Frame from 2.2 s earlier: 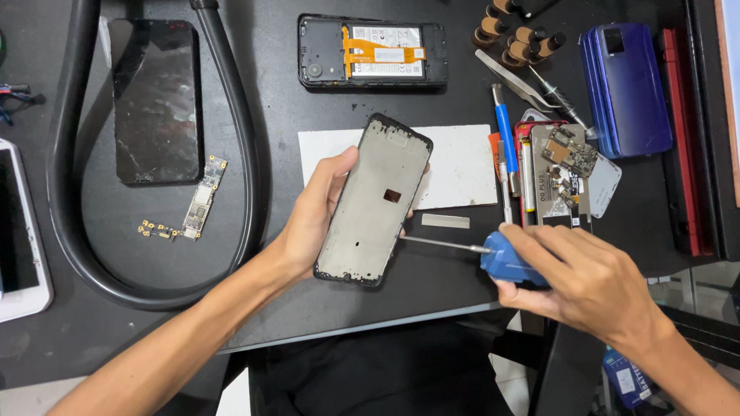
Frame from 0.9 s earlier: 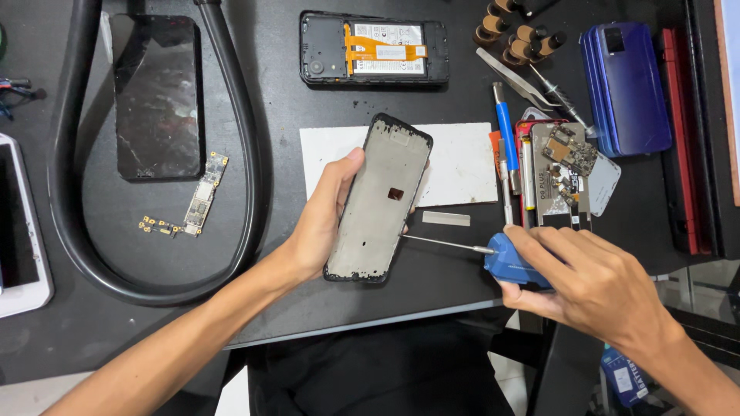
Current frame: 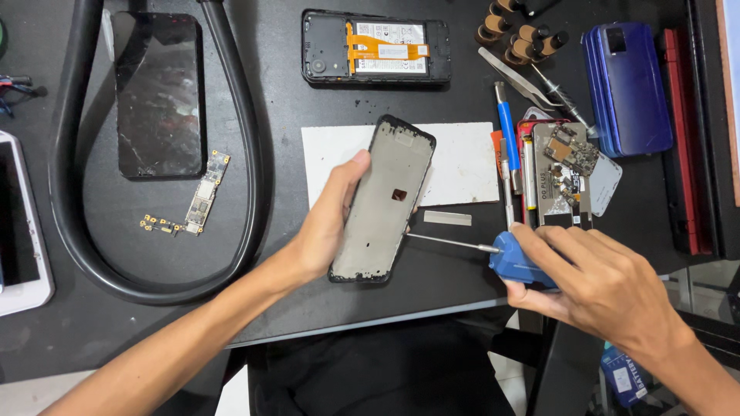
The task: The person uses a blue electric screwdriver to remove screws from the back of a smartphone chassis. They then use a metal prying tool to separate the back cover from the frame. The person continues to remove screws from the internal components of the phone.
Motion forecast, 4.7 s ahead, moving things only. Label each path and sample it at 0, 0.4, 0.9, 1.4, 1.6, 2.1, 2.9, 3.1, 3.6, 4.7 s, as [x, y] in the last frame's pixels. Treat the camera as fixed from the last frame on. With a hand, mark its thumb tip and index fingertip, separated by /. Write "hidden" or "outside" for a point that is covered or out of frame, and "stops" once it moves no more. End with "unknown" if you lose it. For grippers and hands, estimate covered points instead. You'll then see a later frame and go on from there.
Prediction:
blue electric screwdriver: [524, 260] [542, 251] [532, 254] [511, 242] [505, 240] [523, 238] [558, 216] [535, 247] [502, 271] [511, 260]
left hand: [358, 156]/[407, 169] [368, 162]/[401, 167] [389, 200]/[340, 122] [402, 225]/[409, 190] [386, 225]/[397, 207] [384, 253]/[366, 242] [315, 134]/[324, 123] [338, 110]/[334, 104] [373, 169]/[334, 121] [367, 142]/[364, 138]
right hand: [505, 292]/[517, 227] [514, 271]/[533, 217] [506, 271]/[522, 217] [485, 263]/[498, 206] [481, 265]/[486, 209] [507, 266]/[499, 209] [528, 240]/[547, 186] [519, 272]/[518, 225] [505, 256]/[461, 235] [488, 282]/[487, 232]

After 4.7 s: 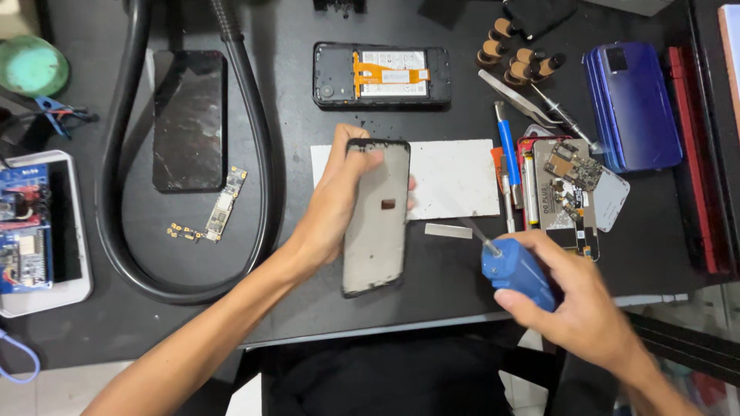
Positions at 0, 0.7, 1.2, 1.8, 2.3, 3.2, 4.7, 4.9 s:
grey phone chassis with black rim: [376, 216] [392, 227] [377, 213] [380, 217] [382, 218] [379, 219] [360, 208] [361, 209]
blue electric screwdriver: [519, 275] [527, 256] [532, 259] [523, 256] [525, 257] [510, 283] [461, 310] [458, 306]
left hand: [374, 159]/[373, 155] [408, 198]/[404, 166] [377, 147]/[396, 155] [370, 151]/[405, 152] [370, 153]/[407, 154] [353, 159]/[389, 150] [301, 157]/[344, 128] [303, 158]/[345, 130]
right hand: [495, 297]/[496, 247] [504, 273]/[522, 224] [508, 275]/[529, 222] [499, 281]/[525, 223] [502, 282]/[526, 221] [489, 304]/[514, 261] [430, 314]/[457, 295] [427, 309]/[455, 293]

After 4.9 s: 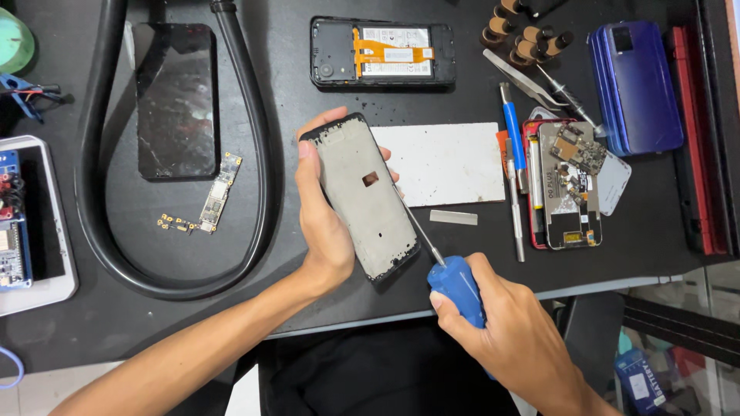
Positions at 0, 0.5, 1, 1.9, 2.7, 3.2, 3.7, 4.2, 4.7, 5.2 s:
grey phone chassis with black rim: [363, 196] [368, 200] [375, 205] stops
blue electric screwdriver: [459, 292] [456, 271] [460, 232] [537, 225] [532, 236] [522, 258] [519, 260] [517, 268] [518, 267] [521, 260]
left hand: [300, 143]/[343, 113] [310, 142]/[357, 115] [322, 142]/[370, 117] [379, 126]/[431, 133] [379, 128]/[429, 131] [373, 125]/[425, 128] [361, 116]/[419, 119] [362, 118]/[419, 120] stops
right hand: [429, 297]/[455, 279] [430, 277]/[454, 261] [428, 238]/[462, 227] [519, 245]/[539, 192] [512, 260]/[537, 205] [503, 289]/[515, 224] [505, 288]/[516, 226] [503, 298]/[511, 236] [501, 298]/[511, 234] [502, 290]/[515, 226]

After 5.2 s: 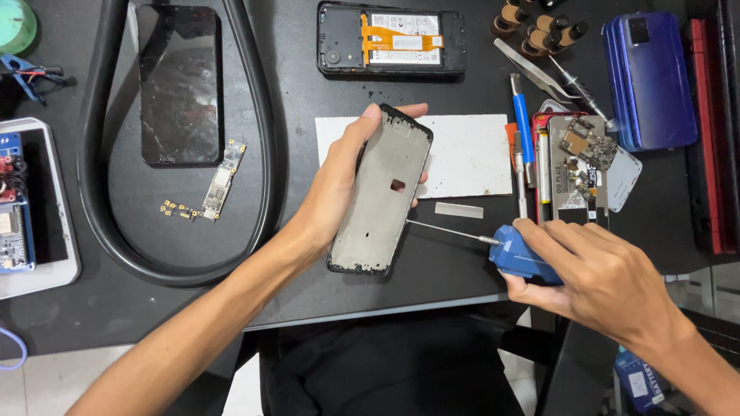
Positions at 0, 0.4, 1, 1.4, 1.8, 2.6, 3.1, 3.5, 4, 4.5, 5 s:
grey phone chassis with black rim: [380, 191] [380, 190] [380, 189] [379, 186] [372, 169] [359, 160] [375, 163] [356, 142] [346, 142] [342, 142] [380, 163]
blue electric screwdriver: [525, 255] [521, 265] [520, 272] [519, 278] [522, 283] [503, 305] [499, 313] [490, 297] [478, 296] [474, 291] [497, 266]
left hand: [372, 108]/[426, 112] [371, 106]/[425, 109] [369, 107]/[424, 108] [363, 102]/[421, 101] [337, 82]/[408, 65] [288, 76]/[370, 37] [300, 78]/[382, 45] [266, 90]/[340, 27] [260, 101]/[372, 83] [252, 88]/[369, 70] [318, 80]/[432, 96]
right hand: [504, 285]/[521, 221] [502, 293]/[512, 232] [505, 300]/[511, 240] [507, 304]/[512, 244] [507, 305]/[516, 246] [477, 327]/[493, 270] [472, 339]/[485, 279] [468, 313]/[484, 262] [459, 315]/[471, 267] [458, 309]/[470, 260] [489, 301]/[494, 234]

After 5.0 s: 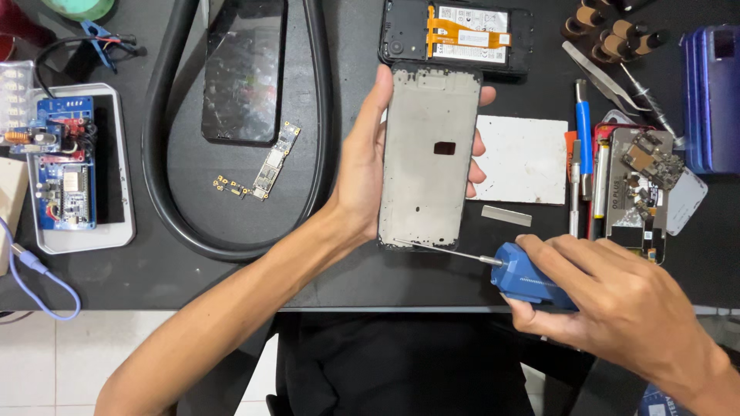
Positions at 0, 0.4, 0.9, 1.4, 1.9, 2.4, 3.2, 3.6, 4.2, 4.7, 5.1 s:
grey phone chassis with black rim: [429, 159] [431, 161] [433, 165] [441, 175] [441, 177] [439, 175] [435, 178] [430, 176] [420, 169] [402, 176] [417, 182]
blue electric screwdriver: [531, 277] [528, 280] [524, 272] [546, 240] [539, 242] [532, 248] [575, 265] [608, 254] [711, 244] [682, 231] [718, 259]
left hand: [379, 70]/[490, 95] [381, 72]/[493, 97] [387, 75]/[495, 108] [405, 86]/[497, 108] [404, 90]/[498, 111] [400, 87]/[499, 108] [407, 85]/[493, 116] [415, 78]/[497, 119] [439, 168]/[437, 138] [417, 163]/[418, 133] [421, 173]/[421, 141]
right hand: [519, 311]/[531, 244] [516, 312]/[524, 248] [511, 312]/[524, 241] [520, 275]/[550, 206] [520, 273]/[547, 209] [510, 284]/[533, 211] [548, 293]/[583, 230] [576, 268]/[611, 218] [673, 232]/[739, 218] [647, 224]/[707, 203] [600, 232]/[656, 188]

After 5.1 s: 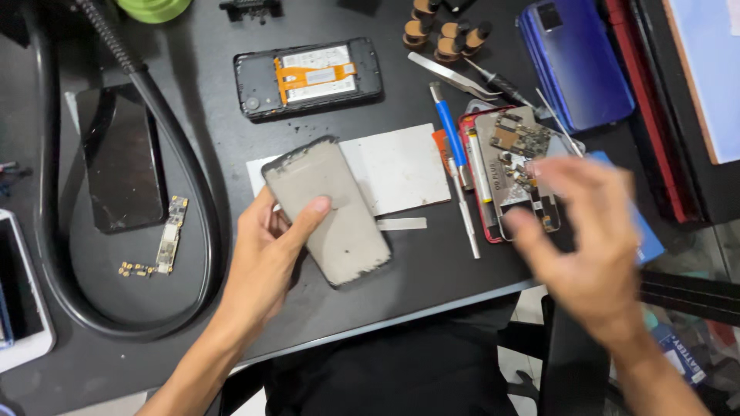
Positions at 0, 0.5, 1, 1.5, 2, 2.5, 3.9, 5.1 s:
grey phone chassis with black rim: [327, 211] [367, 209] [368, 239] [378, 247] [393, 248] [391, 274] [408, 337] [354, 274]
slim silver metal prying tool: [465, 211] [465, 211] [465, 211] [465, 211] [465, 211] [465, 211] [465, 211] [484, 217]
left hand: [324, 203]/[324, 172] [296, 230]/[257, 182] [354, 250]/[368, 211] [363, 250]/[385, 201] [351, 245]/[369, 205] [385, 261]/[380, 218] [411, 315]/[431, 280] [359, 267]/[328, 207]
right hand: [505, 211]/[534, 159] [406, 242]/[395, 207] [407, 260]/[395, 232] [416, 269]/[405, 243] [431, 272]/[423, 244] [432, 308]/[431, 279] [472, 287]/[458, 243] [499, 254]/[510, 221]

